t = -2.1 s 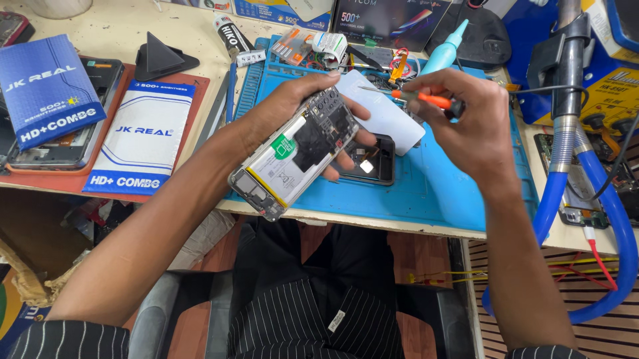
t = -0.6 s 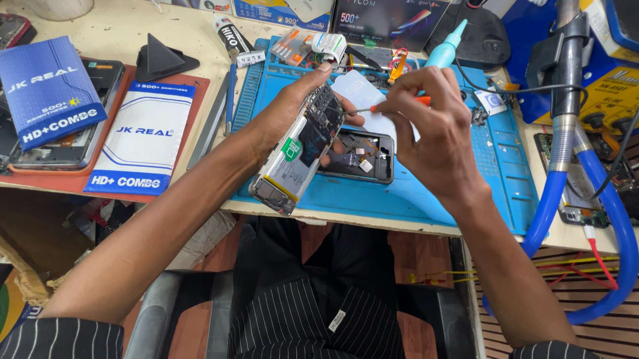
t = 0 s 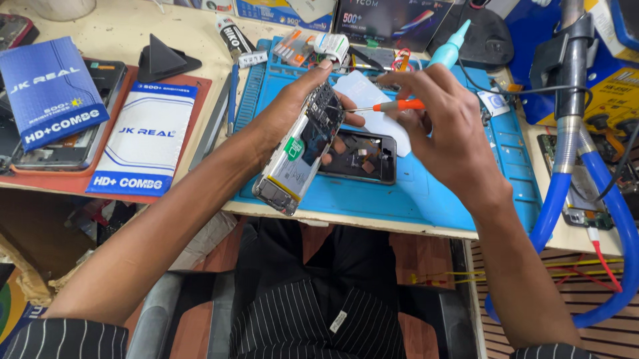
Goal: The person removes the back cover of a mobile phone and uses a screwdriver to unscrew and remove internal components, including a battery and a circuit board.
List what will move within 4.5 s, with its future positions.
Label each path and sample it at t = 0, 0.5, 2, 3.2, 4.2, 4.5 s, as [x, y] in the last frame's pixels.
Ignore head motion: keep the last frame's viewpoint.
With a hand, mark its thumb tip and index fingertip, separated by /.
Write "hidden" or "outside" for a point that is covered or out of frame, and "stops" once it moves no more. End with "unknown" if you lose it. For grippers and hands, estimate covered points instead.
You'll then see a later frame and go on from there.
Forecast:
orange precision screwdriver: [393, 106] [392, 106] [409, 108] [396, 102] [396, 111] [401, 102]
left hand: [322, 61]/[350, 108] [322, 61]/[351, 107] [326, 65]/[357, 105] [323, 62]/[347, 103] [335, 64]/[349, 104] [333, 63]/[353, 101]
right hand: [397, 108]/[385, 79] [384, 120]/[381, 89] [399, 117]/[392, 101] [386, 103]/[383, 95] [389, 95]/[399, 113] [388, 107]/[392, 97]

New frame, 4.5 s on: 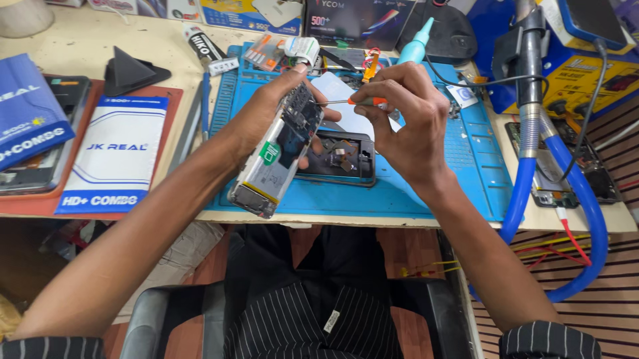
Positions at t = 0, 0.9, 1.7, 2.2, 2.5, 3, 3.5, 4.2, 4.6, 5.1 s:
left hand: [298, 67]/[323, 103] [282, 76]/[317, 101] [291, 72]/[318, 106] stops
right hand: [354, 106]/[357, 96] [350, 109]/[350, 98] [356, 102]/[359, 77] [357, 99]/[350, 82] [358, 98]/[352, 94] [355, 105]/[347, 94] [353, 117]/[343, 98] [354, 110]/[362, 84] [354, 111]/[352, 97] [356, 95]/[353, 84]

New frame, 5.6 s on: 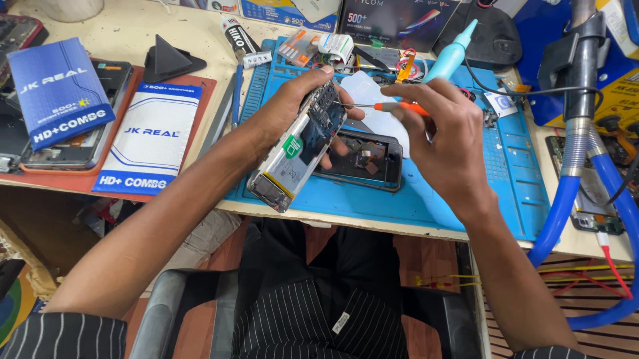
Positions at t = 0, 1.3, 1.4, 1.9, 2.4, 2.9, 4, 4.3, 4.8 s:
opened smartphone with exposed battery: [300, 147] [301, 171] [302, 170] [291, 137] [292, 137] [301, 140] [305, 142] stops
orange precision screwdriver: [395, 108] [407, 128] [410, 123] [433, 93] [399, 102] [383, 112] [379, 118] [382, 111] [381, 110]
left hand: [325, 66]/[350, 103] [370, 169]/[354, 132] [370, 169]/[354, 131] [320, 59]/[350, 87] [319, 62]/[349, 96] [317, 58]/[348, 87] [325, 55]/[352, 90] [319, 58]/[353, 87] [314, 59]/[350, 88]
right hand: [390, 104]/[384, 83] [406, 136]/[395, 123] [405, 128]/[395, 115] [422, 87]/[428, 80] [388, 100]/[389, 96] [379, 113]/[375, 106] [378, 112]/[379, 114] [390, 110]/[378, 79] [380, 116]/[371, 84]

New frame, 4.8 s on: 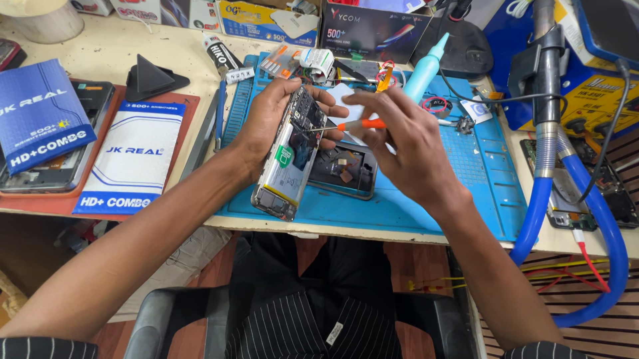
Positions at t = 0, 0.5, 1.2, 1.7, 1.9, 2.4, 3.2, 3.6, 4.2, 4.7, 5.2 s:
left hand: [295, 79]/[330, 104] [294, 78]/[330, 101] [294, 80]/[329, 103] [295, 82]/[330, 104] [295, 82]/[330, 102] [298, 80]/[332, 100] [304, 80]/[332, 100] stops
right hand: [359, 130]/[349, 101] [353, 142]/[349, 110] [351, 146]/[348, 110] [360, 135]/[349, 120] [362, 127]/[353, 112] [354, 126]/[341, 110] [351, 115]/[345, 109] [357, 124]/[353, 100] [358, 119]/[352, 96] [360, 113]/[347, 99] [360, 119]/[352, 104]

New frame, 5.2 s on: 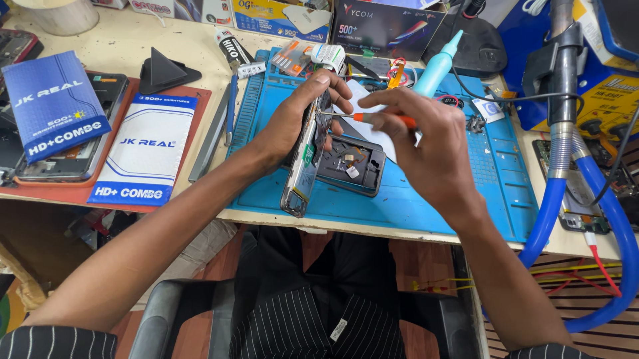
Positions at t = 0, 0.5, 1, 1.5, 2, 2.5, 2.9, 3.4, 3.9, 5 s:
opened smartphone with exposed battery: [307, 151] [304, 149] [310, 151] [292, 146] [295, 146] [294, 145] [303, 148] stops
orange precision screwdriver: [376, 119] [377, 123] [392, 129] [388, 112] [389, 121] [398, 111] [402, 106] [401, 108] [394, 110] [392, 94]
left hand: [321, 75]/[346, 96] [324, 75]/[351, 89] [341, 90]/[354, 102] [299, 72]/[342, 90] [299, 72]/[349, 91] [299, 67]/[352, 89] [313, 77]/[362, 93] [313, 77]/[355, 98] [318, 80]/[352, 102] [321, 73]/[359, 100]
right hand: [374, 114]/[366, 99] [368, 127]/[365, 105] [381, 144]/[375, 118] [378, 115]/[382, 99] [378, 123]/[378, 114] [385, 111]/[387, 102] [388, 106]/[390, 103] [390, 108]/[389, 108] [390, 112]/[391, 90] [389, 95]/[387, 88]

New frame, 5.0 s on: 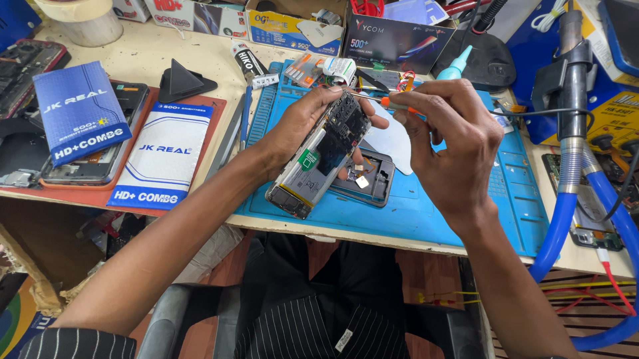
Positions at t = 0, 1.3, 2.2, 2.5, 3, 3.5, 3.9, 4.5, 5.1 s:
opened smartphone with exposed battery: [319, 155] [322, 159] [317, 155] [315, 156] [309, 156] [292, 166] [296, 166] [315, 159] [316, 166]
orange precision screwdriver: [404, 107] [415, 106] [401, 101] [401, 104] [408, 109] [407, 143] [399, 133] [423, 90] [407, 116]
left hand: [335, 85]/[371, 112] [345, 98]/[373, 124] [337, 92]/[362, 121] [337, 95]/[363, 122] [339, 94]/[367, 123] [350, 159]/[362, 127] [350, 147]/[367, 111] [325, 93]/[374, 107] [313, 62]/[378, 113]
right hand: [401, 107]/[399, 101] [401, 113]/[413, 84] [401, 98]/[397, 86] [394, 103]/[391, 91] [403, 107]/[398, 92] [400, 155]/[389, 138] [398, 142]/[386, 127] [429, 100]/[429, 104] [394, 121]/[406, 88]

